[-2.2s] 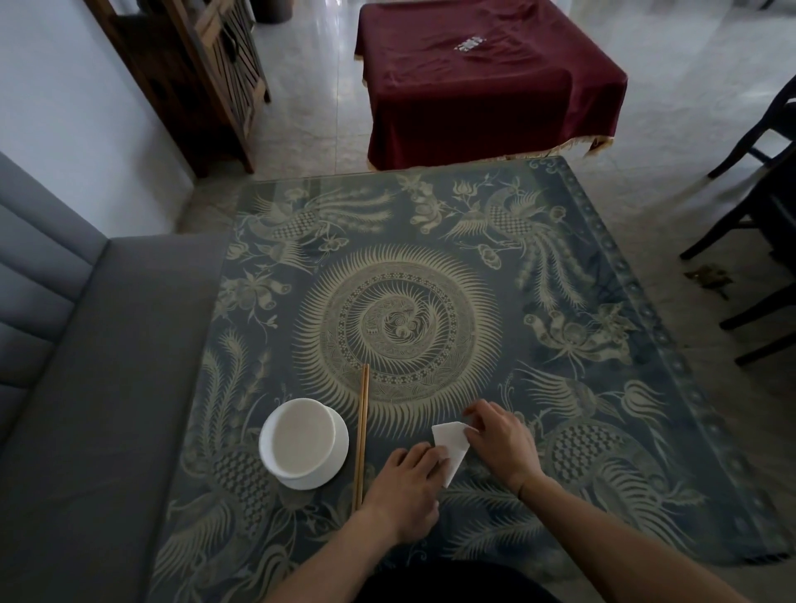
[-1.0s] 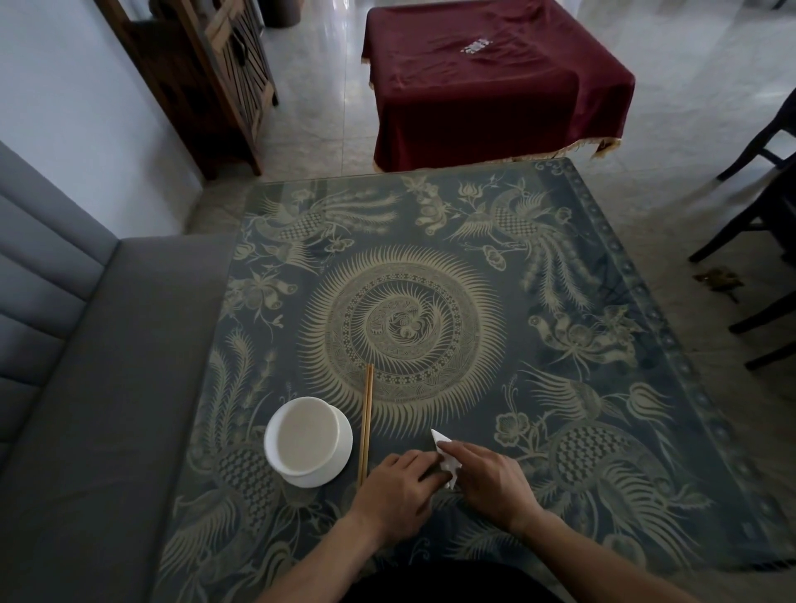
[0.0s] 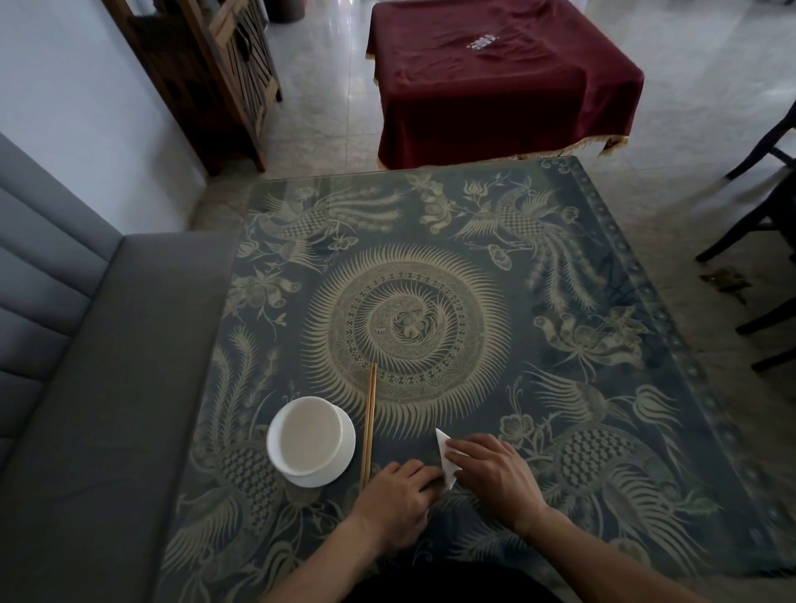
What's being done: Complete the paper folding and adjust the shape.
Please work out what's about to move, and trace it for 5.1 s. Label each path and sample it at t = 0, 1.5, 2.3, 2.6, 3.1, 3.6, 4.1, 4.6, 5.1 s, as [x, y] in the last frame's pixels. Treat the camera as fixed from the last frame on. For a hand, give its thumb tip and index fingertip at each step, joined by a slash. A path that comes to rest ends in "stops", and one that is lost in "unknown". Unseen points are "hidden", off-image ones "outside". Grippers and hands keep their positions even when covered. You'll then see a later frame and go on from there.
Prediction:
left hand: [428, 512]/[445, 485] [426, 517]/[440, 490] [424, 523]/[441, 496] [430, 526]/[443, 504] [438, 499]/[452, 474] [437, 470]/[454, 425] [419, 474]/[444, 421] [417, 514]/[446, 472] [430, 500]/[460, 441]
right hand: [459, 486]/[448, 460] [455, 468]/[458, 469] [467, 490]/[459, 469] [461, 516]/[451, 469] [463, 505]/[459, 461] [464, 507]/[459, 453] stops

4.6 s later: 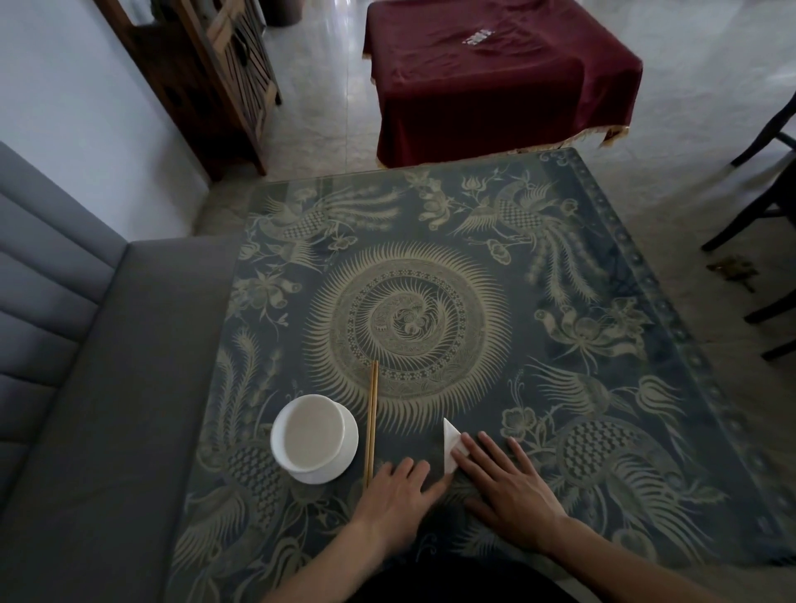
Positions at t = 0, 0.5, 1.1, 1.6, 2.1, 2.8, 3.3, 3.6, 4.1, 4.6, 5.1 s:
white paper napkin: [451, 444] [451, 437] [454, 450] [454, 448] [455, 450] [452, 452] [449, 450] [449, 449] [434, 434] [421, 442] [410, 435]
left hand: [420, 508]/[448, 466] [433, 494]/[462, 435] [420, 469]/[447, 418] [419, 479]/[452, 430] [419, 476]/[454, 431] [441, 445]/[456, 421] [431, 447]/[448, 419] [436, 450]/[448, 419] [429, 439]/[431, 435] [416, 444]/[423, 442] [404, 446]/[403, 443]
right hand: [469, 505]/[463, 455] [471, 505]/[461, 462] [472, 510]/[449, 471] [472, 516]/[457, 454] [473, 519]/[447, 473] [456, 441]/[465, 436] [450, 448]/[466, 434] [454, 448]/[460, 444] [429, 449]/[442, 446] [429, 443]/[435, 447] [420, 437]/[423, 438]

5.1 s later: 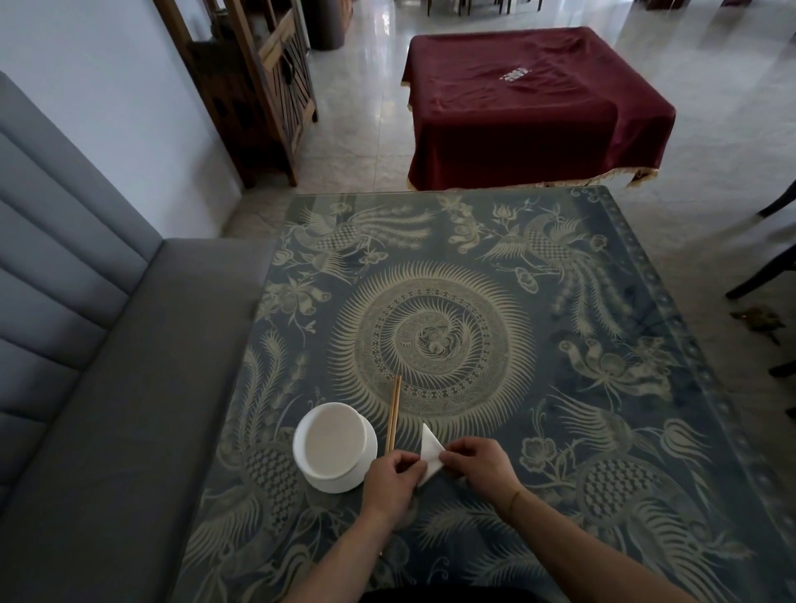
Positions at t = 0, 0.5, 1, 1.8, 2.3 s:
right hand: [440, 456]/[443, 457] [432, 458]/[434, 457] [426, 457]/[427, 455] [430, 448]/[437, 451] [441, 441]/[444, 437]

